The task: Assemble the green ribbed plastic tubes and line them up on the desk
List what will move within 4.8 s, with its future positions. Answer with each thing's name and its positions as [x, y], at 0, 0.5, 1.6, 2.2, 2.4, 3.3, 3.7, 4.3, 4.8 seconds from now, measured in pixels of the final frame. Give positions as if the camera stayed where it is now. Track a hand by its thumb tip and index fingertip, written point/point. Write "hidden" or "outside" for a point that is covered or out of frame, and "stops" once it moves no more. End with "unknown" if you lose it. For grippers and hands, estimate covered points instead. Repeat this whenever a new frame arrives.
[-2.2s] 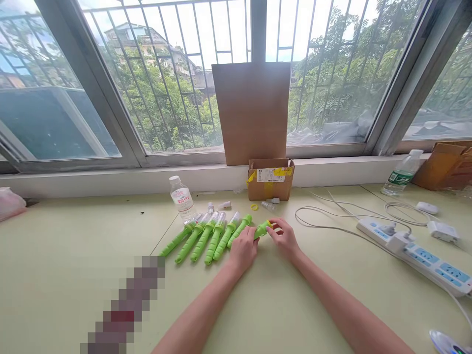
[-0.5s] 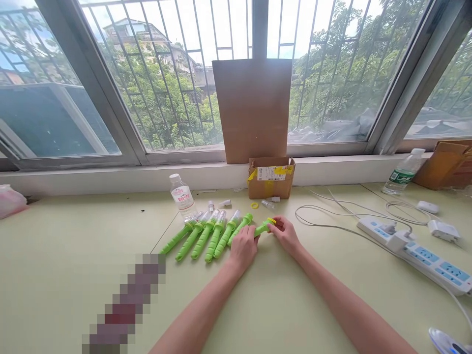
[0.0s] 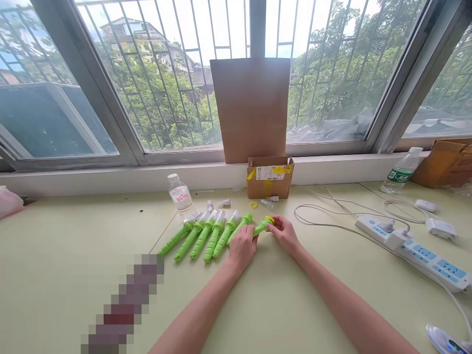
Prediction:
left hand: [256, 235]/[255, 233] [256, 235]/[255, 232] [254, 234]/[255, 234] [255, 234]/[256, 234] [255, 235]/[256, 234] [258, 235]/[257, 230] [262, 238]/[262, 223] stops
right hand: [267, 226]/[269, 222] [268, 225]/[271, 224] [271, 222]/[270, 223] [271, 221]/[272, 224] [271, 222]/[270, 221] [267, 225]/[270, 221] [261, 234]/[264, 228] [262, 230]/[270, 231] [262, 229]/[269, 230]

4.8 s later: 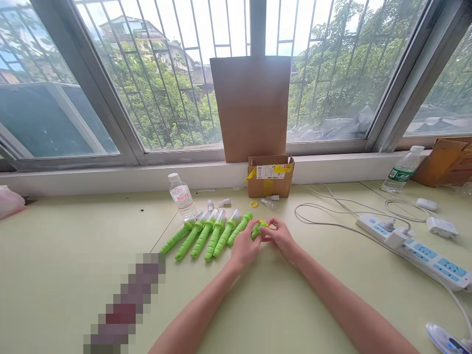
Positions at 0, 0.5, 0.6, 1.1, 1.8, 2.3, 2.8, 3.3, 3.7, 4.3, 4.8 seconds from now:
green ribbed plastic tube: [255, 233] [256, 234] [256, 234] [256, 233] [253, 231] [254, 231] [253, 233] [254, 232] [253, 240] [252, 248] [257, 237]

